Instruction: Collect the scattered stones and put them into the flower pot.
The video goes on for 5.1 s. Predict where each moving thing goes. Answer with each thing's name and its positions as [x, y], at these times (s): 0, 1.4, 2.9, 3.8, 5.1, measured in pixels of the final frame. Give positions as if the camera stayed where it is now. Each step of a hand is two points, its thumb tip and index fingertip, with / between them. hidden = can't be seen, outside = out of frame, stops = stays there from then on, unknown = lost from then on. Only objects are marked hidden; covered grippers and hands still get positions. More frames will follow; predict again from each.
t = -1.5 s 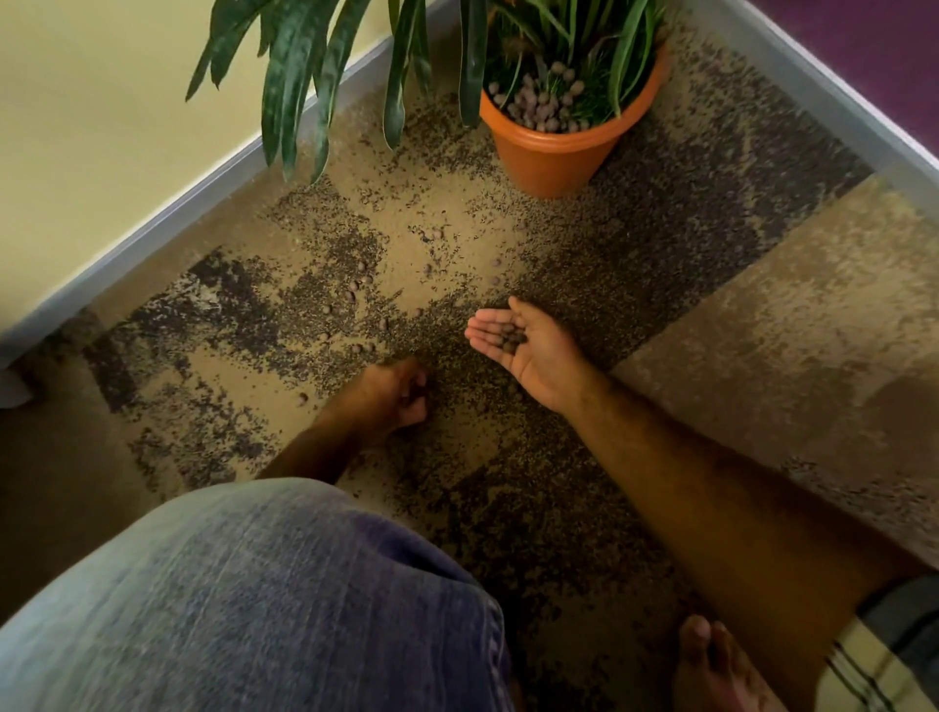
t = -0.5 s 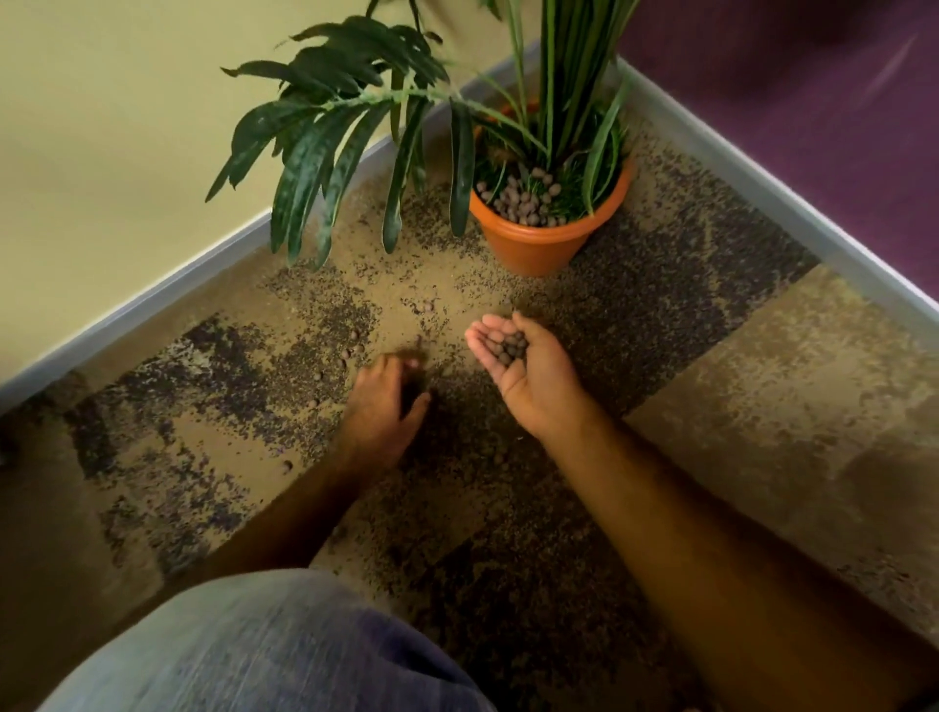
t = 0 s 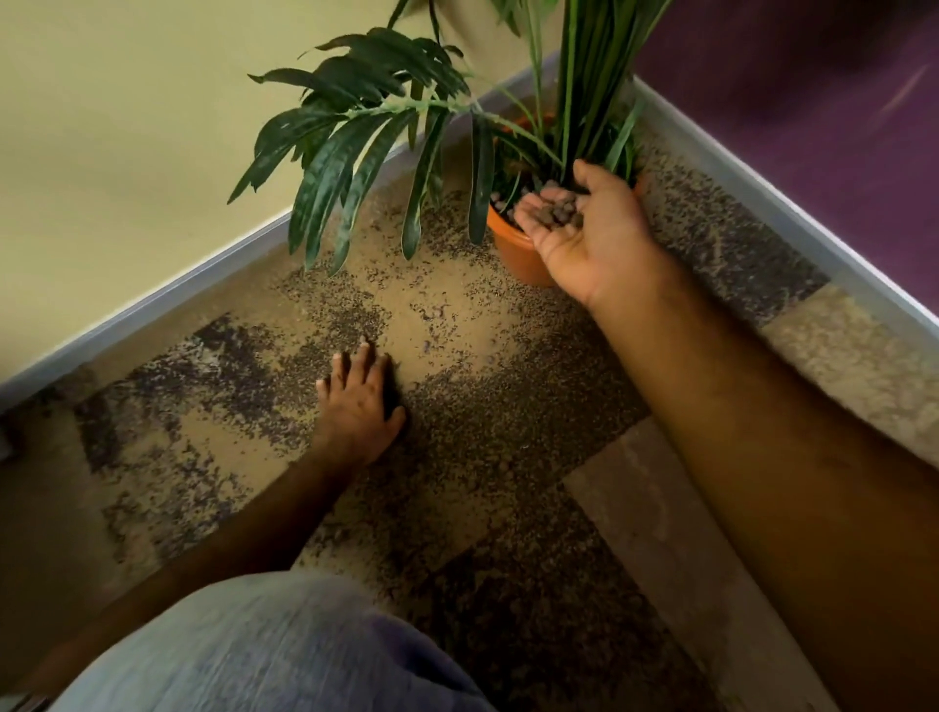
handful of brown clay pebbles: hidden hidden [568, 418] [542, 429] [556, 423]
left hand: [402, 407]/[376, 352] [418, 373]/[422, 375] [518, 484]/[523, 474] [524, 445]/[524, 423] [499, 520]/[501, 508]
right hand: [570, 167]/[539, 185] [517, 326]/[470, 340] [578, 393]/[540, 399] [536, 402]/[513, 411] [557, 400]/[539, 411]

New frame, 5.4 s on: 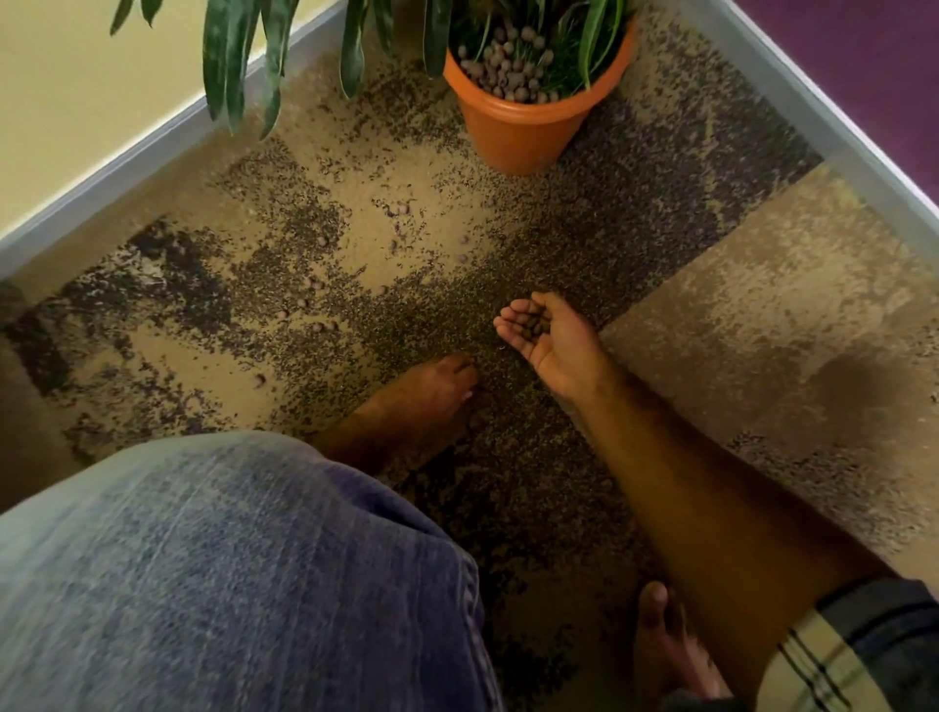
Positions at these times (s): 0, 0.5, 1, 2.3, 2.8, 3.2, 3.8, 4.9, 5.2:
handful of brown clay pebbles: [533, 323] [510, 335] [513, 324] [521, 321] [527, 314] stops
left hand: [472, 389]/[471, 381] [493, 338]/[511, 316] [383, 295]/[382, 260] [408, 258]/[416, 257] [523, 317]/[531, 292] [461, 280]/[475, 237] [514, 288]/[518, 278] [405, 255]/[404, 243] [483, 276]/[476, 272]
right hand: [533, 298]/[512, 311] [497, 314]/[477, 306] [515, 296]/[483, 307] [524, 298]/[491, 304] [528, 291]/[503, 284] [537, 293]/[506, 299] [534, 291]/[510, 289] [526, 295]/[501, 302] [527, 296]/[504, 300]

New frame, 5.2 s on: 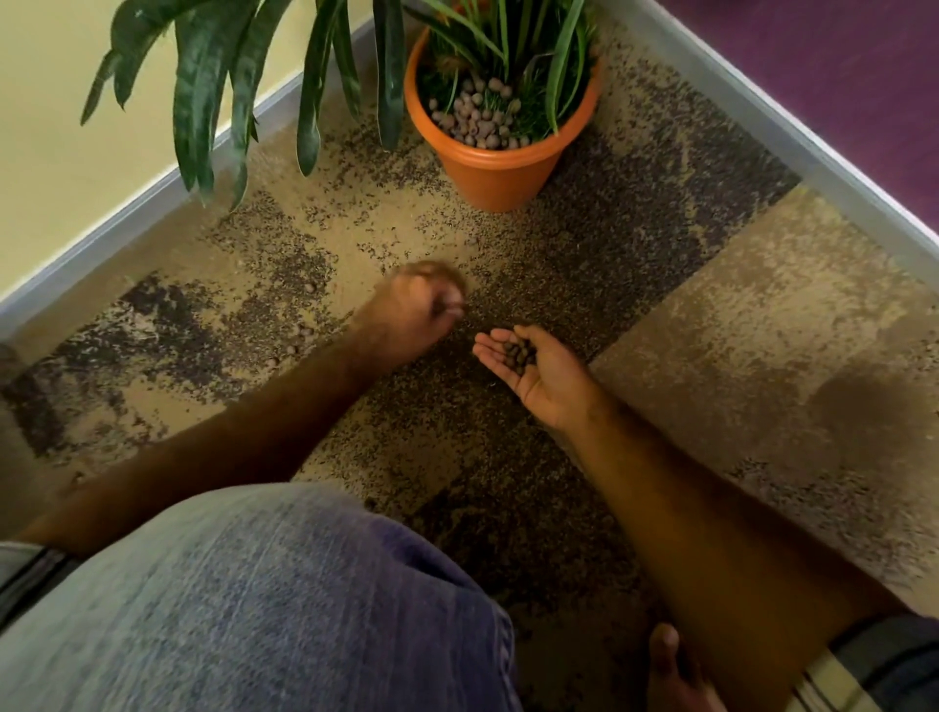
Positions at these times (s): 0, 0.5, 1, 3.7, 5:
handful of brown clay pebbles: [519, 354] [526, 359] [544, 362] [476, 86] hidden
left hand: [468, 316]/[461, 312] [508, 327]/[508, 304] [468, 278]/[480, 234] [405, 348]/[377, 289] [314, 495]/[292, 480]
right hand: [514, 331]/[491, 337] [520, 334]/[499, 334] [539, 333]/[512, 346] [521, 41]/[472, 81] [342, 492]/[344, 466]

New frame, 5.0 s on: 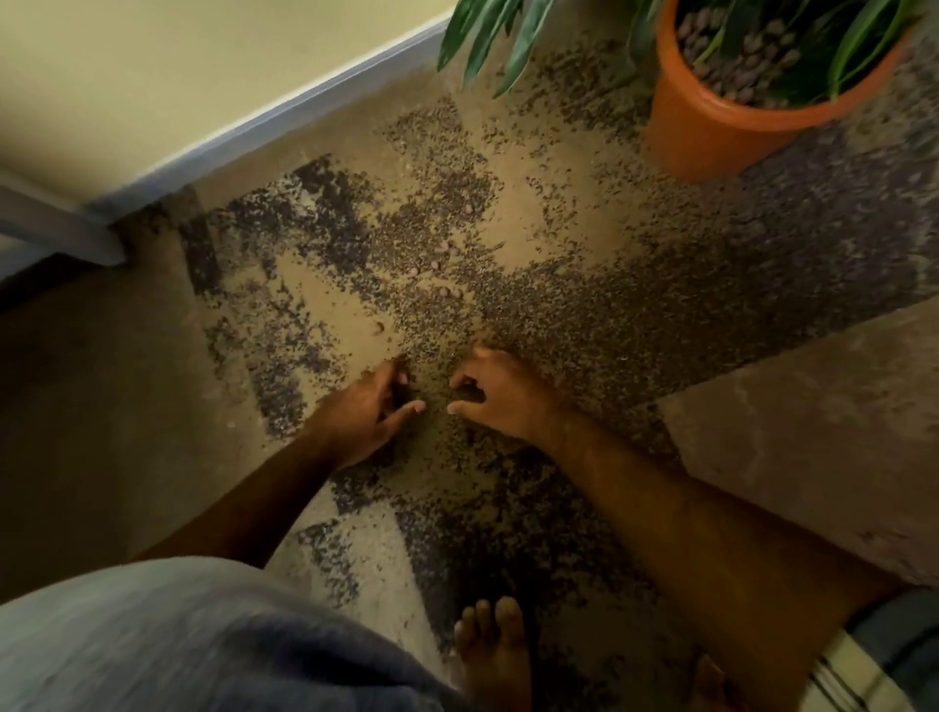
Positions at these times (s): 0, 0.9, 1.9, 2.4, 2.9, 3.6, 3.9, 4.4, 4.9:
handful of brown clay pebbles: hidden hidden hidden [595, 315] [749, 63] hidden hidden hidden hidden
left hand: [425, 405]/[406, 386] [415, 394]/[410, 386] [562, 348]/[563, 336] [561, 303]/[555, 279] [482, 313]/[468, 252] [483, 316]/[469, 256] [482, 314]/[459, 257] [459, 285]/[459, 253] [432, 304]/[438, 293]
right hand: [451, 412]/[455, 389] [454, 470]/[436, 466] [552, 326]/[538, 322] [594, 283]/[580, 275] [753, 34]/[748, 17] [788, 29]/[798, 14] [736, 59]/[739, 34] [561, 308]/[559, 305] [626, 285]/[583, 295]

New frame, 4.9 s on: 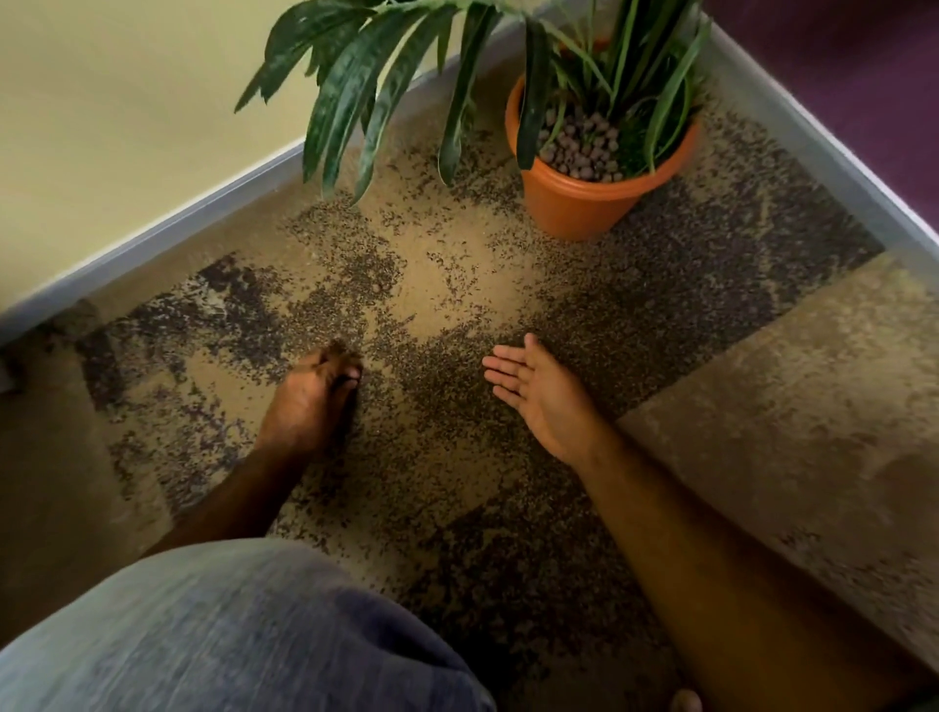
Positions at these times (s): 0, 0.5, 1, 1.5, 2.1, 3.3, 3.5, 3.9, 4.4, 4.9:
handful of brown clay pebbles: hidden hidden hidden [507, 398] [470, 410] [519, 404] [511, 403] [533, 365] [566, 306] [587, 138]
small round brown pebble: [298, 415] [298, 415] [298, 415] [342, 407] [410, 396] hidden hidden hidden hidden hidden
left hand: [350, 384]/[355, 372] [425, 378]/[431, 370] [490, 400]/[511, 404] [310, 404]/[299, 392] [421, 407]/[415, 398] [399, 312]/[402, 315] [431, 334]/[443, 329] [540, 385]/[556, 359] [463, 355]/[439, 302] [461, 354]/[438, 300]
right hand: [527, 340]/[493, 354] [515, 354]/[461, 367] [504, 362]/[472, 370] [503, 365]/[468, 377] [464, 378]/[432, 388] [522, 368]/[484, 377] [518, 371]/[482, 379] [533, 362]/[513, 351] [572, 282]/[548, 270] [590, 117]/[592, 113]

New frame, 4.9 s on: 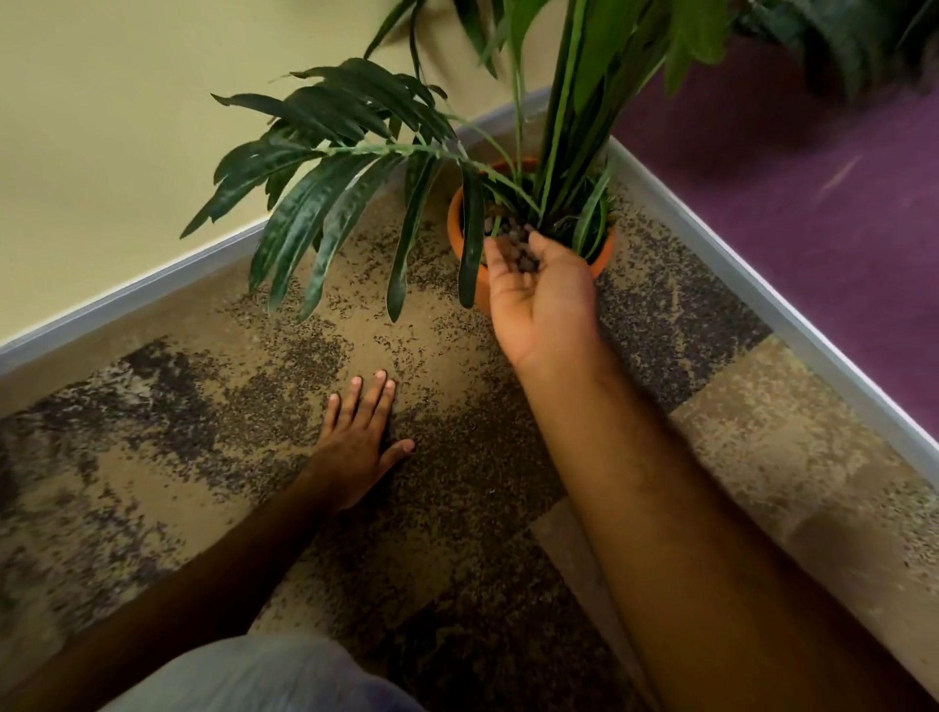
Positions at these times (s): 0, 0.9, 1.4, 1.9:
right hand: [522, 239]/[524, 230] [530, 377]/[524, 376] [587, 464]/[629, 429] [566, 427]/[602, 391]

